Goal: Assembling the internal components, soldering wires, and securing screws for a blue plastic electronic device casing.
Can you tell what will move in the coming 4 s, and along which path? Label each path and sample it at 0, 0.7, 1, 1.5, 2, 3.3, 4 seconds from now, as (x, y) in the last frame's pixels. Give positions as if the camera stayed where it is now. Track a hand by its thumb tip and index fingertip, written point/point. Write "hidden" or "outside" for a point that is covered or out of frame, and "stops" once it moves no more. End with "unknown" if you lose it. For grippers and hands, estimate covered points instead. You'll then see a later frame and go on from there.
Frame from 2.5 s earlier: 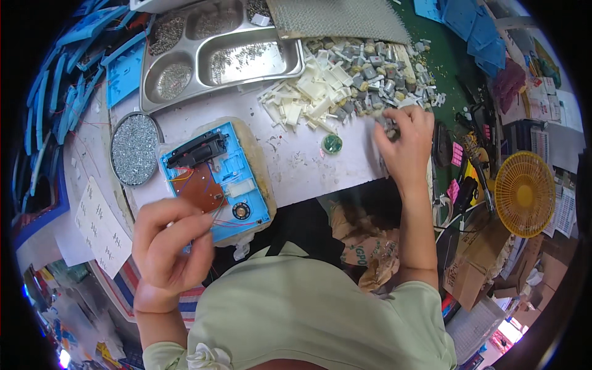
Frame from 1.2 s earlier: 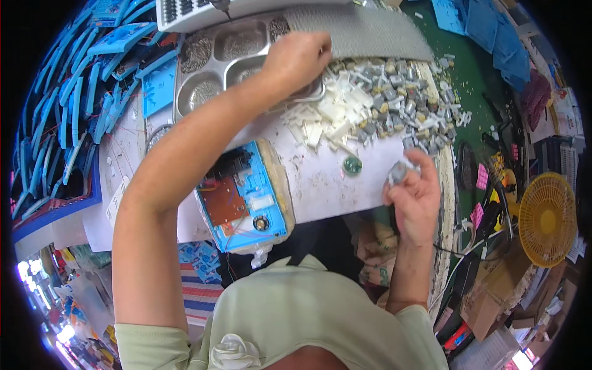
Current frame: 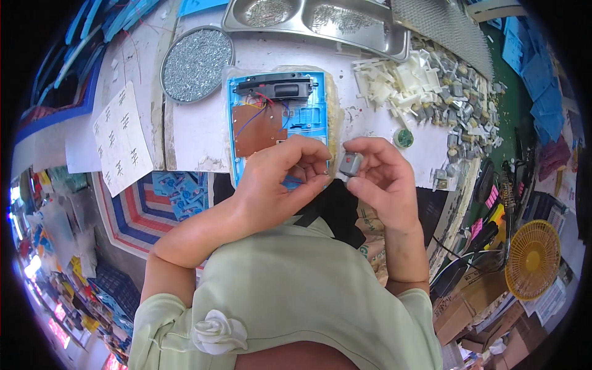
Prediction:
small silver motor: (351, 164) (332, 175) (320, 182) (370, 137) (313, 120) hidden (317, 118)
thin yellow wire: (252, 99) (252, 99) (252, 99) (252, 99) (252, 99) (260, 114) hidden
left hand: (323, 179)/(325, 156) (312, 177)/(311, 170) (303, 183)/(303, 174) (302, 142)/(306, 128) (269, 179)/(277, 170) (271, 121)/(267, 112) (294, 119)/(300, 110)
right hand: (345, 182)/(345, 141) (330, 186)/(335, 163) (324, 194)/(327, 179) (365, 151)/(373, 133) (318, 130)/(321, 110) (293, 120)/(285, 105) (343, 179)/(343, 164)

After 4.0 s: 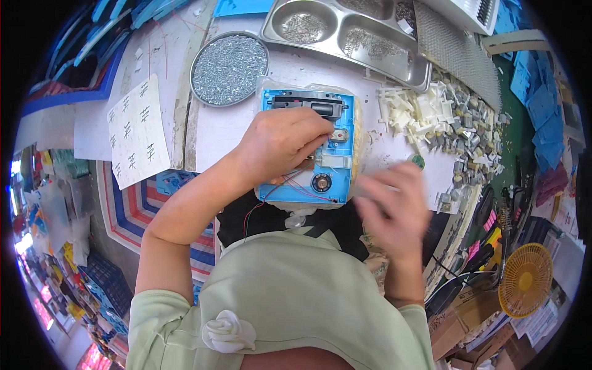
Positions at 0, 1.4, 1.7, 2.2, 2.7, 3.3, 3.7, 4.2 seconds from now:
black soldering iron: hidden (414, 199) (394, 188) (391, 185) stops
right hand: (361, 197)/(363, 183) (404, 204)/(424, 192) (375, 187)/(394, 174) (372, 186)/(391, 172) stops

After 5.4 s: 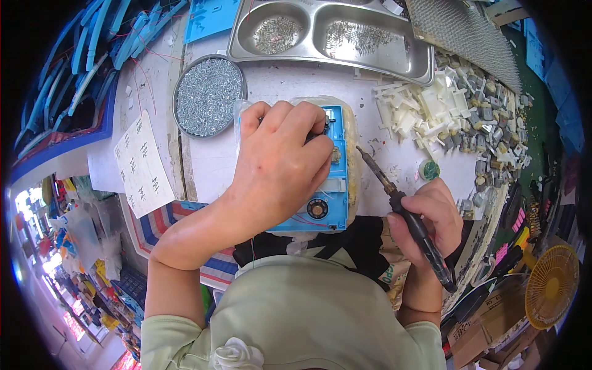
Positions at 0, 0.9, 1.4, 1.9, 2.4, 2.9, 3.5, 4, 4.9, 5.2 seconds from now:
black soldering iron: (406, 210) (407, 209) (403, 212) (396, 214) (389, 216) (394, 220) (394, 221) (402, 215) (388, 184) (338, 125)
thin yellow wire: hidden hidden (326, 151) (326, 151) (328, 150) (328, 150) (328, 150) (294, 149) stops
left hand: (318, 158)/(325, 152) (292, 165)/(299, 151) (316, 166)/(325, 161) (317, 167)/(324, 160) (317, 168)/(326, 162) (315, 168)/(325, 162) (317, 168)/(324, 161) (276, 179)/(295, 166) (295, 150)/(294, 144) (297, 151)/(299, 143)
right hand: (385, 212)/(406, 198) (389, 208)/(409, 195) (385, 212)/(403, 199) (377, 216)/(396, 201) (369, 218)/(386, 203) (375, 220)/(390, 213) (374, 221)/(389, 212) (385, 214)/(401, 204) (361, 199)/(389, 165) (307, 152)/(314, 94)

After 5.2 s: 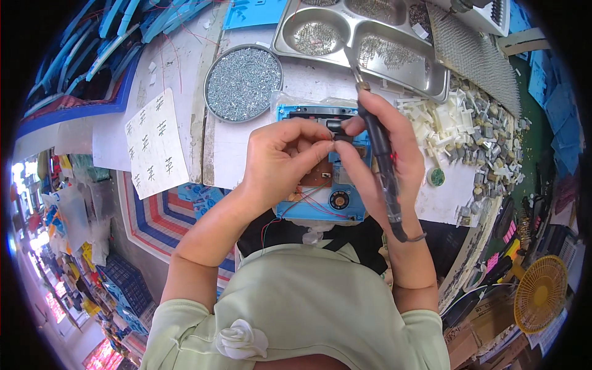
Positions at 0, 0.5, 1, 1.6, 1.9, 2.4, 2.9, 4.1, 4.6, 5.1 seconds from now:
black soldering iron: (374, 125) (359, 132) (396, 195) (375, 193) (374, 193) (387, 187) (382, 184) (392, 190) (408, 199) (426, 200)
left hand: (329, 145)/(330, 138) (323, 150)/(321, 144) (322, 144)/(313, 144) (322, 144)/(316, 141) (322, 143)/(315, 142) (322, 141)/(314, 141) (321, 143)/(313, 141) (322, 140)/(313, 140) (323, 140)/(313, 141) (344, 186)/(351, 165)
right hand: (341, 146)/(360, 96) (338, 156)/(342, 118) (380, 202)/(401, 186) (361, 195)/(372, 184) (361, 197)/(364, 187) (372, 191)/(382, 175) (371, 188)/(377, 172) (379, 198)/(390, 180) (396, 206)/(411, 190) (415, 205)/(432, 191)

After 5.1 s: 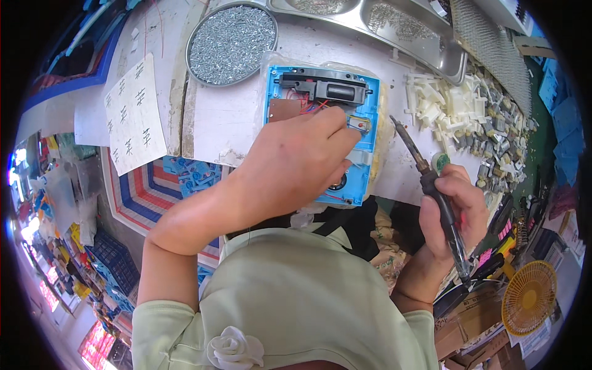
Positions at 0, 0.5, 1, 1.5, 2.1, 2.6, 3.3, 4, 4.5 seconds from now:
black soldering iron: (435, 190) (443, 188) (433, 209) (407, 203) (402, 200) (410, 197) (434, 216) (409, 208) (401, 206)
thin white speaker wires: hidden hidden hidden (326, 170) hidden hidden (335, 173) (340, 172) hidden
left hand: (341, 164)/(352, 140) (342, 152)/(351, 143) (324, 168)/(333, 161) (320, 167)/(326, 162) (322, 166)/(326, 161) (321, 168)/(327, 162) (323, 169)/(332, 163) (321, 170)/(323, 164) (322, 171)/(329, 163)
right hand: (421, 193)/(443, 180) (426, 194)/(451, 179) (433, 220)/(441, 198) (394, 209)/(401, 193) (388, 208)/(394, 191) (397, 197)/(402, 180) (431, 221)/(438, 200) (401, 214)/(409, 194) (390, 208)/(399, 192)

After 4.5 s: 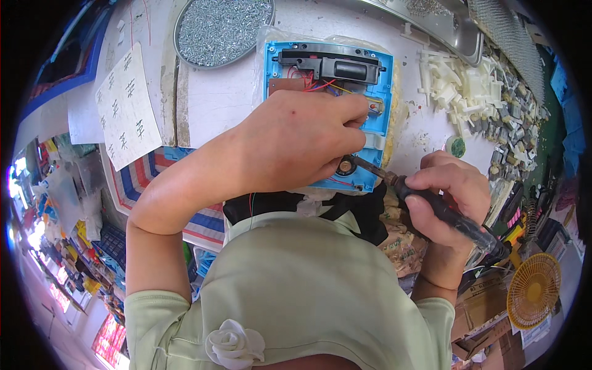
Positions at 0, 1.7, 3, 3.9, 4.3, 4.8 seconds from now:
thin white speaker wires: hidden (332, 142) hidden hidden hidden (311, 156)
left hand: (330, 155)/(337, 147) (302, 149)/(317, 133) (346, 129)/(363, 107) (332, 140)/(356, 110) (324, 133)/(333, 110) (362, 77)/(385, 58)
right hand: (405, 197)/(415, 181) (486, 216)/(495, 204) (387, 107)/(394, 111) (528, 71)/(522, 71) (540, 77)/(546, 81) (572, 236)/(578, 217)

